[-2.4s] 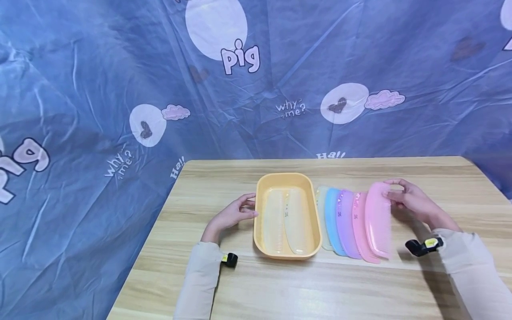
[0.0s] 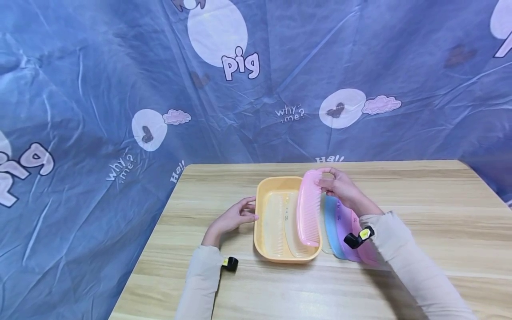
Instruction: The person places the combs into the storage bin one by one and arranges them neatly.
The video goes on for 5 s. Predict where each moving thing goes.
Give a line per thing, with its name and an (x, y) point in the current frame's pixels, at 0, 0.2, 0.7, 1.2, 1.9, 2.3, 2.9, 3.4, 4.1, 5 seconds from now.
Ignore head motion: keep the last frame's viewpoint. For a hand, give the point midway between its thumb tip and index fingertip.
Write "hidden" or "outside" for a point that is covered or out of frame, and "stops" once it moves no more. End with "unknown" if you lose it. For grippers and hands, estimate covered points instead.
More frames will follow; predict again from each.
pink comb: (309, 208) (307, 210) (304, 215) (302, 217) (301, 219) (299, 219) (301, 222) (297, 226) stops
right hand: (323, 179) (320, 181) (317, 185) (315, 186) (313, 189) (311, 189) (310, 190) (315, 187) (334, 184) (364, 191)

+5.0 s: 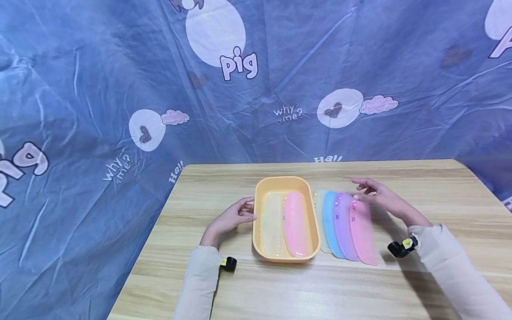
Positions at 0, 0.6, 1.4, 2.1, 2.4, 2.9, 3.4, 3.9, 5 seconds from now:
right hand: (362, 190) (367, 194) (370, 201) (365, 205) (366, 206) stops

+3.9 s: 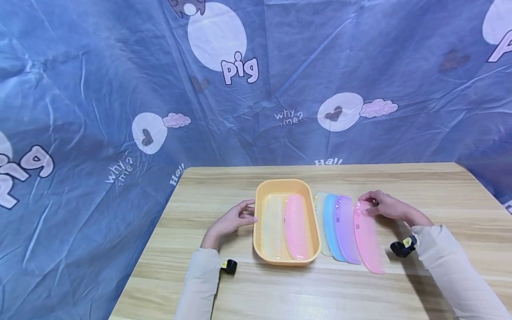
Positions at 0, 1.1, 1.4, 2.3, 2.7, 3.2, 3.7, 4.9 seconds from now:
pink comb: (366, 236) (363, 237) (363, 239) (366, 246) (366, 247) (366, 248) (360, 241) (362, 242)
right hand: (368, 209) (369, 210) (369, 212) (374, 215) (377, 218) (376, 220) (381, 220) (387, 219)

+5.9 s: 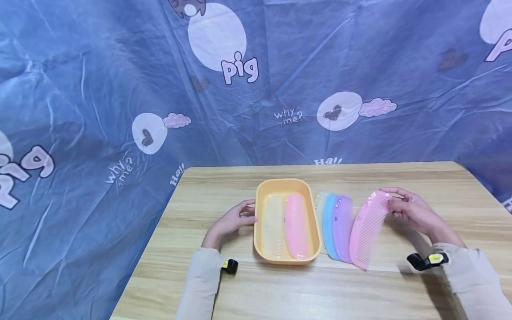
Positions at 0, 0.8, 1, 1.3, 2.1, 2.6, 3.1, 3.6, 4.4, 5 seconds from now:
pink comb: (368, 228) (363, 211) (359, 208) (351, 204) (325, 201) (302, 203) (285, 211) (277, 216) (273, 219) (271, 221)
right hand: (392, 199) (392, 183) (387, 181) (379, 178) (351, 173) (325, 174) (304, 183) (293, 186) (285, 191) (280, 193)

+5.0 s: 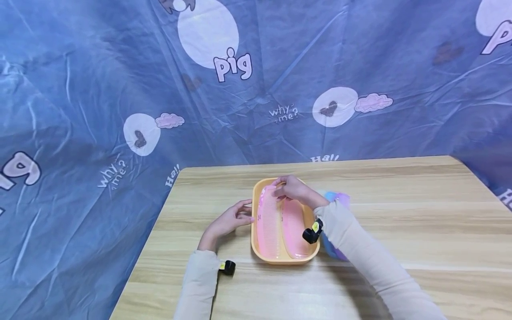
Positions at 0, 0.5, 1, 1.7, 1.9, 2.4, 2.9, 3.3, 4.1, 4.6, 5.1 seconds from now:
right hand: (277, 192) (280, 195) (281, 195) (284, 193) (287, 193) (293, 193) (286, 206) (284, 214) (281, 219) (287, 219) (289, 219)

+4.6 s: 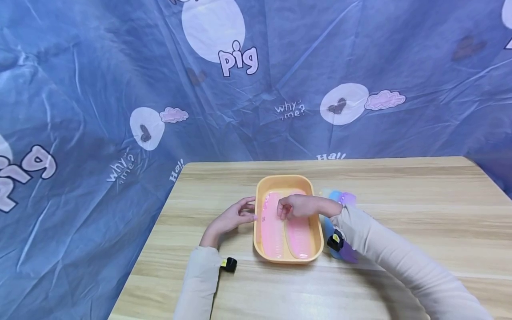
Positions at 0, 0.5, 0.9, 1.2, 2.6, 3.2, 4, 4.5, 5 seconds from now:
right hand: (291, 220) (292, 220) (292, 221) (289, 221) (313, 185) (339, 182) (356, 196) (358, 199) (357, 202)

